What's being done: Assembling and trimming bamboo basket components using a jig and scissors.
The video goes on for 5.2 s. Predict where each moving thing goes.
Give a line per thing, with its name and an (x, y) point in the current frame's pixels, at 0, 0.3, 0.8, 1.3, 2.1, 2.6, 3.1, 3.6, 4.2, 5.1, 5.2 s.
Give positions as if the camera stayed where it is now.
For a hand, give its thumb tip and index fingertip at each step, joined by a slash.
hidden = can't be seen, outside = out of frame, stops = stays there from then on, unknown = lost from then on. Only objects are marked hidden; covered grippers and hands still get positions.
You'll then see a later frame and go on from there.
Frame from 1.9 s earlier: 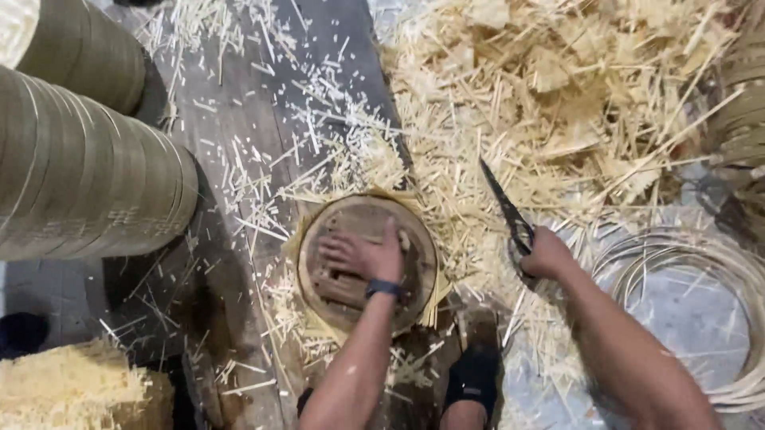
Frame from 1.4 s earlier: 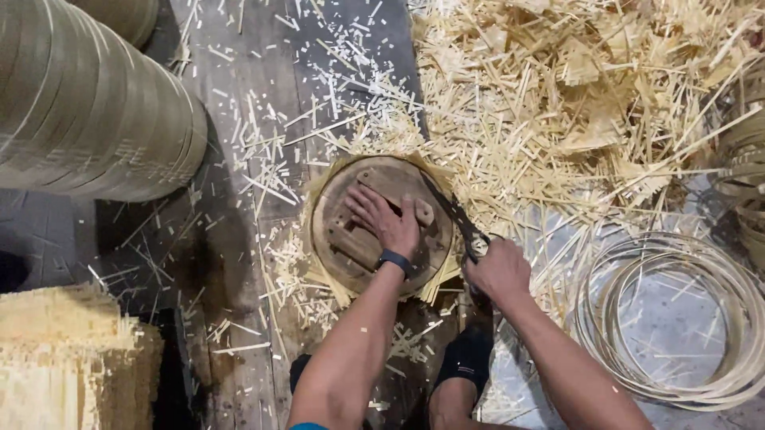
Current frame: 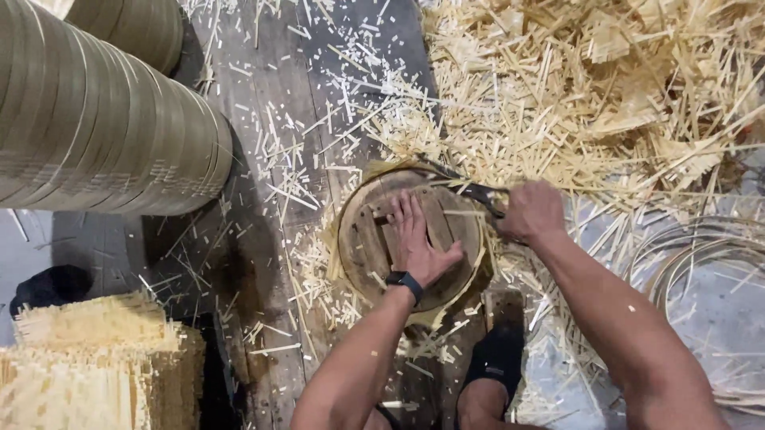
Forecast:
black scissors: (470, 190) (491, 198) (489, 202) (522, 197) (484, 195) (478, 193) (473, 193) (469, 198) (481, 207) (449, 201) (469, 198)
round wooden jig: (410, 240) (407, 243) (410, 242) (407, 246) (409, 246) (408, 249) (405, 248) (402, 252) (399, 257) (394, 259) (391, 262)
round woven bamboo basket: (410, 242) (408, 244) (410, 244) (406, 248) (408, 248) (408, 250) (405, 249) (402, 253) (400, 259) (396, 260) (392, 263)
left hand: (456, 247)/(411, 194) (451, 271)/(429, 204) (463, 214)/(407, 215) (466, 250)/(415, 221) (437, 303)/(426, 242) (418, 289)/(431, 249) (448, 268)/(407, 214) (434, 292)/(425, 222) (438, 282)/(405, 229) (436, 298)/(409, 241) (430, 304)/(408, 245)
right hand: (499, 217)/(523, 200) (504, 229)/(545, 219) (507, 231)/(546, 229) (529, 227)/(569, 223) (512, 212)/(541, 215) (517, 211)/(534, 214) (512, 215)/(529, 216) (512, 210)/(519, 211) (514, 225)/(540, 221) (485, 220)/(506, 215) (495, 233)/(522, 227)

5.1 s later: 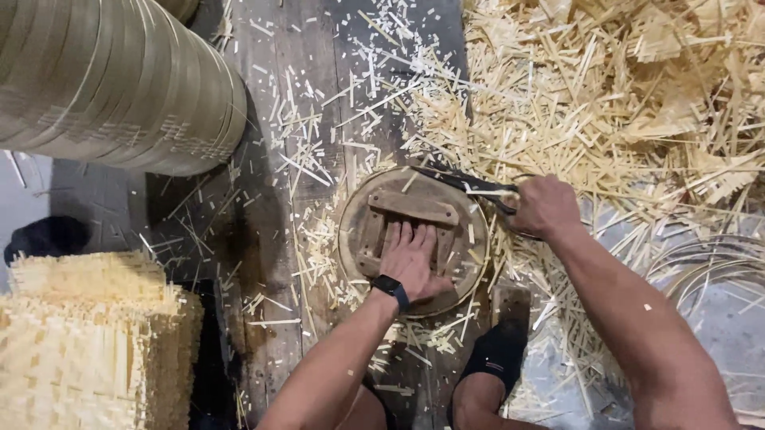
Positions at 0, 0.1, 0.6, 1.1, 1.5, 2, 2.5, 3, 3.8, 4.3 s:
black scissors: (476, 186) (497, 185) (554, 201) stops
round wooden jig: (412, 240) (409, 243) (412, 252) (412, 252) (412, 252) (412, 252) (412, 252) (411, 208) (459, 238) hidden
round woven bamboo basket: (412, 241) (409, 244) (425, 254) (411, 251) (408, 256) (412, 256) (421, 242) (407, 221) (364, 180) (405, 211)
left hand: (450, 284)/(428, 224) (443, 289)/(426, 227) (434, 175)/(430, 179) (437, 181)/(424, 179) (351, 209)/(345, 208) (353, 219)/(344, 216) (373, 290)/(362, 289) (361, 248)/(354, 245) (255, 129)/(273, 137) (331, 144)/(324, 143)
right hand: (508, 210)/(531, 207) (516, 224)/(545, 221) (540, 242)/(559, 234) (476, 250)/(480, 254) (472, 290)/(479, 286) (475, 289)/(482, 284) (483, 285)/(489, 285) (392, 257)/(407, 206) (504, 259)/(479, 247) (507, 281)/(508, 277)

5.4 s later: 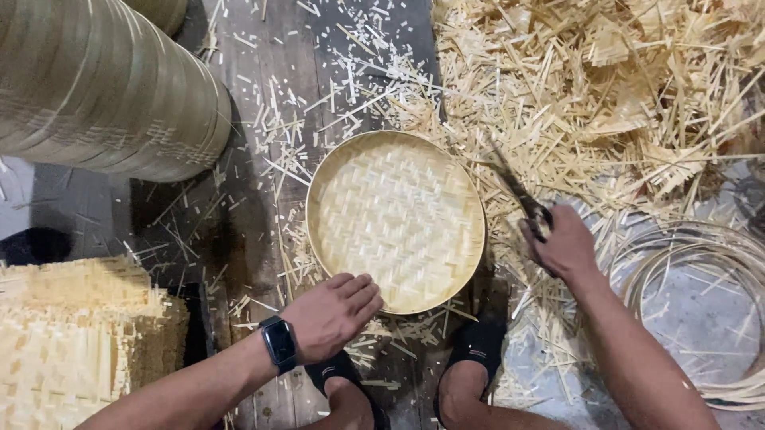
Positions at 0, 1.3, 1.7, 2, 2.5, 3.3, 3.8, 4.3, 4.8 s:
black scissors: (526, 203) (553, 220) (575, 212) stops
round woven bamboo basket: (396, 222) outside outside outside outside outside hidden hidden hidden
square woven bamboo mat: (57, 376) (57, 376) (57, 376) (57, 376) (42, 401) (375, 184) (404, 203) (396, 203) (406, 201)
left hand: (362, 318)/(379, 290) outside outside outside (159, 377)/(111, 368) (387, 284)/(395, 242) (332, 216)/(315, 213) (330, 221)/(328, 226) (340, 219)/(333, 210)
right hand: (519, 226)/(542, 233) (549, 265)/(568, 261) (541, 263)/(553, 257) (511, 259)/(502, 271) (429, 286)/(423, 304) (516, 203)/(470, 209) (466, 213)/(485, 216) (399, 244)/(398, 207) (408, 243)/(409, 206)

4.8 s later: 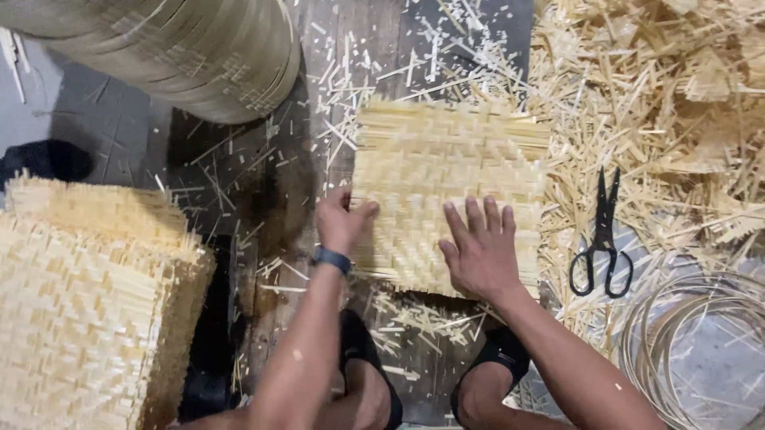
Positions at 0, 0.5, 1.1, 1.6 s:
square woven bamboo mat: (448, 198) (433, 194) (490, 227) (490, 227)
thin bamboo hoop: hidden hidden outside (578, 155)
left hand: (373, 205)/(365, 193) (368, 202)/(346, 194) (441, 143)/(401, 104) (400, 155)/(424, 172)
right hand: (444, 242)/(450, 205) (665, 324)/(706, 326) (759, 348)/(761, 331) outside

